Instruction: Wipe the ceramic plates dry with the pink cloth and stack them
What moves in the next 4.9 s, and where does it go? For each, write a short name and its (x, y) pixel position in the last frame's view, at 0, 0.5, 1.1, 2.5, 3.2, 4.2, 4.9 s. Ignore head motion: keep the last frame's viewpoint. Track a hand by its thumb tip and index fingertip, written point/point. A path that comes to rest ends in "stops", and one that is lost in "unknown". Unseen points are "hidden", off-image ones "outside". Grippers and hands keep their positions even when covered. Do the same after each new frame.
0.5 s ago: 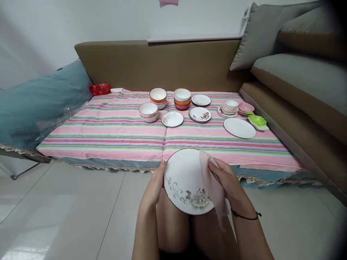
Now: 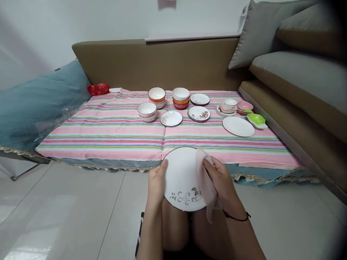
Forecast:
white floral plate with dark rim: (187, 179) (181, 162) (185, 177) (182, 173) (192, 164) (188, 165) (184, 165)
pink cloth: (207, 183) (207, 181) (206, 178) (199, 183) (204, 183) (199, 186) (199, 186)
left hand: (168, 159)/(169, 173) (163, 158)/(169, 160) (163, 159)/(173, 165) (159, 158)/(166, 159) (167, 158)/(176, 159) (163, 159)/(170, 157) (157, 161)/(167, 156)

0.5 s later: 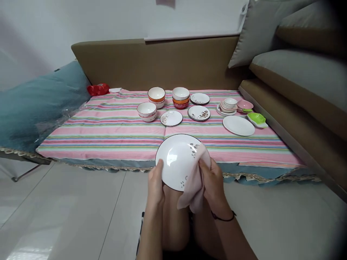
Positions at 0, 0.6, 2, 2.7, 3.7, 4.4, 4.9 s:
white floral plate with dark rim: (181, 162) (185, 177) (181, 174) (191, 164) (188, 165) (184, 165) (188, 168)
pink cloth: (206, 181) (206, 178) (199, 183) (204, 183) (199, 187) (199, 186) (206, 180)

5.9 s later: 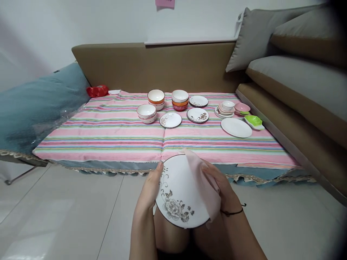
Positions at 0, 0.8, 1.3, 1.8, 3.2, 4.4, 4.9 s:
white floral plate with dark rim: (183, 191) (182, 203) (180, 183) (179, 168) (199, 176) (181, 165) (182, 188)
pink cloth: (206, 185) (210, 200) (200, 185) (198, 179) (223, 181) (195, 182) (208, 197)
left hand: (163, 162)/(171, 162) (163, 165)/(172, 168) (156, 161)/(165, 162) (154, 160)/(163, 161) (155, 158)/(174, 163) (156, 160)/(163, 155) (162, 162)/(174, 160)
right hand: (202, 165)/(190, 158) (198, 176)/(187, 164) (196, 168)/(194, 159) (200, 164)/(198, 155) (217, 164)/(213, 156) (200, 163)/(201, 153) (203, 168)/(198, 157)

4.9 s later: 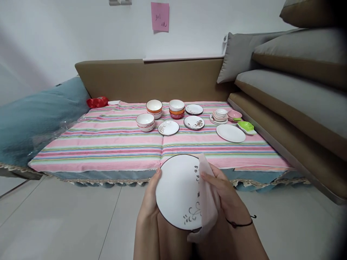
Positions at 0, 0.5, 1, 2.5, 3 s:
white floral plate with dark rim: (182, 192) (184, 219) (170, 190) (185, 194) (179, 175)
pink cloth: (208, 200) (214, 234) (199, 222) (187, 168) (197, 185)
left hand: (162, 168)/(174, 165) (165, 182)/(174, 181) (141, 180)/(153, 170) (169, 171)/(173, 167) (160, 163)/(167, 160)
right hand: (201, 171)/(196, 162) (196, 180)/(190, 171) (198, 182)/(194, 168) (180, 179)/(179, 161) (200, 168)/(196, 164)

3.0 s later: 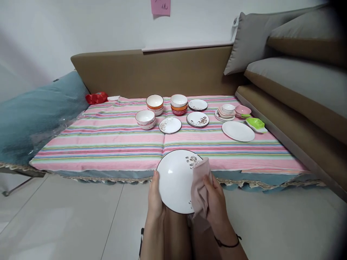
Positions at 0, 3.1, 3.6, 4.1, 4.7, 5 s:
white floral plate with dark rim: (181, 181) (200, 204) (192, 180) (192, 185) stops
pink cloth: (200, 193) hidden (225, 206) (224, 204) (211, 200) (211, 201)
left hand: (159, 168)/(167, 164) (171, 174)/(177, 173) (167, 172)/(171, 178) (165, 174)/(170, 176) stops

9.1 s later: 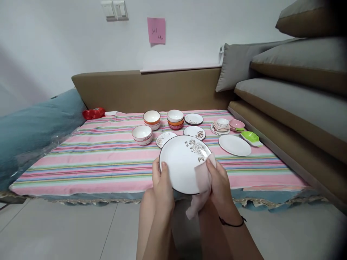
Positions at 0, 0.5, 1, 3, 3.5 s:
white floral plate with dark rim: (186, 165) (178, 134) (180, 146) hidden (196, 143)
pink cloth: (202, 183) (192, 145) (194, 153) (179, 155) (187, 160)
left hand: (164, 160)/(163, 154) (164, 132)/(163, 129) (168, 138)/(167, 138) (168, 138)/(171, 138) (184, 140)/(183, 140)
right hand: (206, 158)/(202, 154) (199, 131)/(188, 130) (195, 143)/(191, 145) unknown

